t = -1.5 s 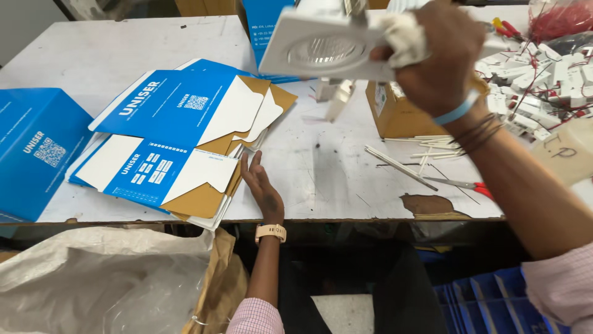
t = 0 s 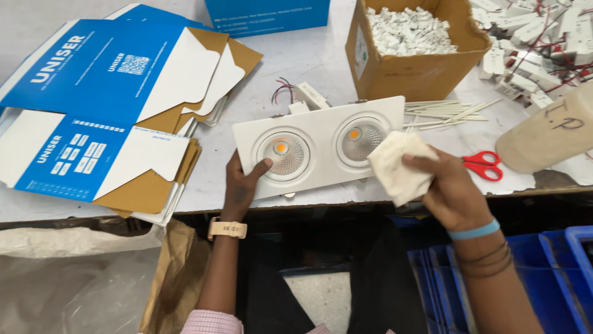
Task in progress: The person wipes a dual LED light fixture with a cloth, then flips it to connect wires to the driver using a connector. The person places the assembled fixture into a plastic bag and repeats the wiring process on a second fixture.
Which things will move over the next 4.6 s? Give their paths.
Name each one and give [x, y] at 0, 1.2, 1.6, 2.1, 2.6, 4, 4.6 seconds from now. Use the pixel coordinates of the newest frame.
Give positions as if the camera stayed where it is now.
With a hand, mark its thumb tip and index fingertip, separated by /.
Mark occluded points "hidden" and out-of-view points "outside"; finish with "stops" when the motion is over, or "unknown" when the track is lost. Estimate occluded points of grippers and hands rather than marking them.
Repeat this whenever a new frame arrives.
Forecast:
white dual LED light fixture: [320, 147] [325, 152] [322, 154] [321, 150] [316, 150] [301, 149] [301, 148]
white wiping cloth: [400, 165] [347, 135] [356, 119] [357, 108] [373, 111] hidden outside
plastic bottle marked I.P: [551, 133] [551, 133] [551, 133] [551, 133] [551, 133] outside outside
left hand: [270, 162]/[265, 146] [273, 173]/[271, 154] [272, 175]/[269, 156] [273, 175]/[270, 157] [271, 174]/[266, 156] [257, 166]/[248, 154] [255, 161]/[249, 154]
right hand: [411, 152]/[400, 139] [352, 156]/[344, 147] [345, 135]/[362, 115] [343, 136]/[345, 113] [368, 136]/[371, 125] outside outside

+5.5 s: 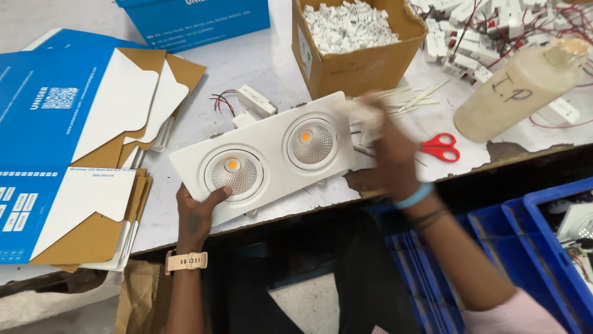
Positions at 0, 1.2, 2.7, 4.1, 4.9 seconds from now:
white dual LED light fixture: [269, 160] [269, 164] [283, 163] [287, 160] [275, 158]
white wiping cloth: [364, 119] [331, 165] [319, 131] [289, 192] [239, 155]
right hand: [355, 153]/[374, 114] [331, 182]/[327, 162] [323, 166]/[305, 132] [300, 214]/[277, 183] [247, 183]/[232, 155]

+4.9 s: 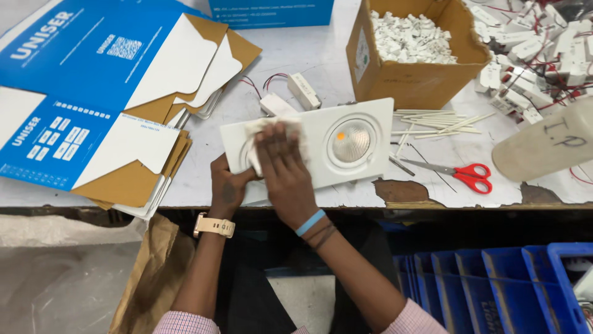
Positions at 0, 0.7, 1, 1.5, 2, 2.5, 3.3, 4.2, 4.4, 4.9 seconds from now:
white dual LED light fixture: [309, 150] [311, 154] [321, 151] [327, 150] [332, 151] [332, 150] [328, 151] stops
white wiping cloth: [276, 139] [285, 132] [287, 129] [274, 120] [272, 166] [273, 162] [334, 145] [315, 171] [319, 166] [311, 161]
left hand: [257, 168]/[259, 155] [259, 176]/[258, 161] [265, 173]/[262, 161] [266, 163]/[262, 141] [220, 155]/[257, 137] [247, 156]/[271, 152] [270, 163]/[268, 145] stops
right hand: [277, 168]/[270, 138] [299, 160]/[281, 128] [285, 158]/[274, 123] [280, 149]/[260, 115] [291, 180]/[276, 161] [277, 192]/[263, 168] [343, 156]/[336, 125] [324, 193]/[308, 163] [330, 191]/[317, 158] [324, 185]/[306, 156]

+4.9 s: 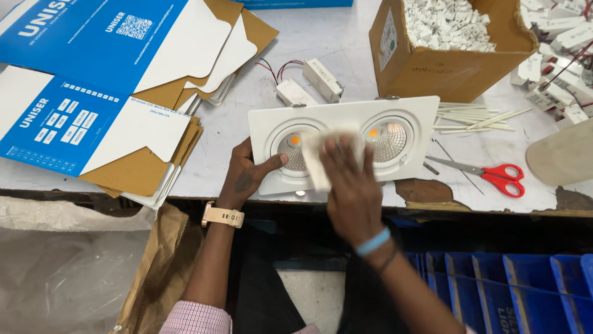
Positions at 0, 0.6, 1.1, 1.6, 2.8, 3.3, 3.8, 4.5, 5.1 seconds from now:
white dual LED light fixture: [343, 144] [340, 143] [340, 143] [337, 145] [338, 145] [336, 144] [333, 144] [329, 148] [327, 148]
white wiping cloth: [328, 154] [314, 138] [325, 156] [281, 189] [379, 177] [369, 183] [397, 172] [399, 179] [434, 171]
left hand: [286, 158]/[281, 140] [284, 159]/[279, 143] [284, 159]/[280, 142] [274, 148]/[278, 143] [283, 159]/[278, 146] [282, 157]/[277, 145] [280, 157]/[276, 145] [278, 157]/[273, 144] [275, 158]/[270, 146]
right hand: [340, 180]/[323, 148] [333, 167]/[314, 136] [327, 187]/[322, 151] [286, 220]/[279, 190] [375, 203]/[373, 171] [363, 214]/[362, 178] [393, 198]/[396, 164] [395, 199]/[398, 168] [455, 172]/[466, 156]

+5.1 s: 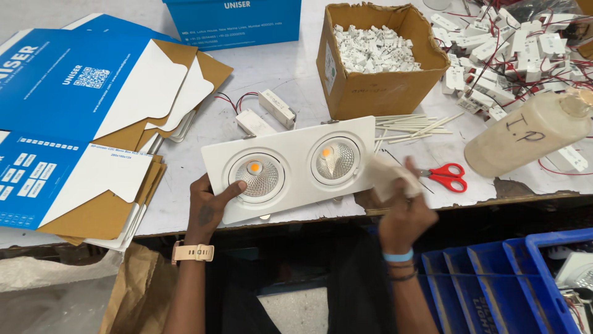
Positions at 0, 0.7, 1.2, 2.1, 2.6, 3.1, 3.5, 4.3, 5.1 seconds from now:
white wiping cloth: [389, 178] [360, 182] [390, 150] [292, 148] [287, 151] [277, 163] [346, 154] [290, 211] [313, 161]
right hand: [406, 177]/[414, 162] [358, 205]/[356, 186] [392, 138]/[397, 152] [301, 178]/[287, 136] [301, 177]/[275, 141] [281, 189]/[269, 153] [341, 172]/[336, 137] [304, 221]/[276, 193] [321, 187]/[307, 149]

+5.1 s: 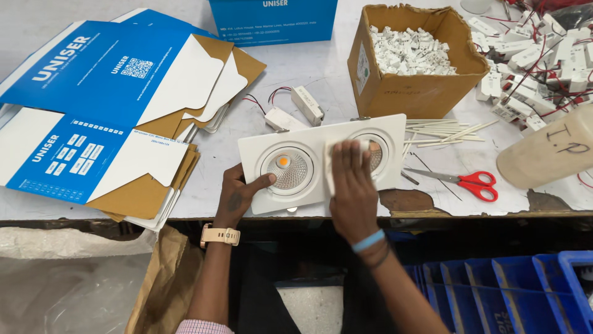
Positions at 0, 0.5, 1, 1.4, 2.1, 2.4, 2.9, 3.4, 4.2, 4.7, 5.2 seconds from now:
white dual LED light fixture: [322, 163] [331, 165] [335, 163] [312, 167] [307, 164] [288, 158] [291, 170] [295, 169] [269, 154] [253, 140] [253, 140]
white wiping cloth: [343, 160] [270, 160] [256, 157] [470, 167] stops
white LED driver with wires: [285, 121] [285, 121] [285, 121] [285, 121] [285, 121] [285, 121] [285, 121] [249, 138] [206, 100] [330, 182] [318, 175]
left hand: [275, 178]/[272, 168] [269, 174]/[271, 161] [270, 174]/[269, 165] [267, 176]/[262, 168] [266, 158]/[255, 140] [259, 199]/[258, 188] [323, 233]/[326, 229] [247, 135]/[237, 135] [227, 113]/[223, 99] [334, 189]/[348, 168] [357, 198]/[365, 194]
right hand: [347, 186]/[338, 147] [292, 180]/[272, 147] [272, 179]/[243, 147] [476, 172]/[480, 162] [408, 203]/[412, 188] [360, 205]/[360, 187] [322, 162]/[325, 156] [326, 163]/[326, 160] [267, 198]/[275, 178] [401, 157]/[402, 152] [406, 151]/[407, 153]

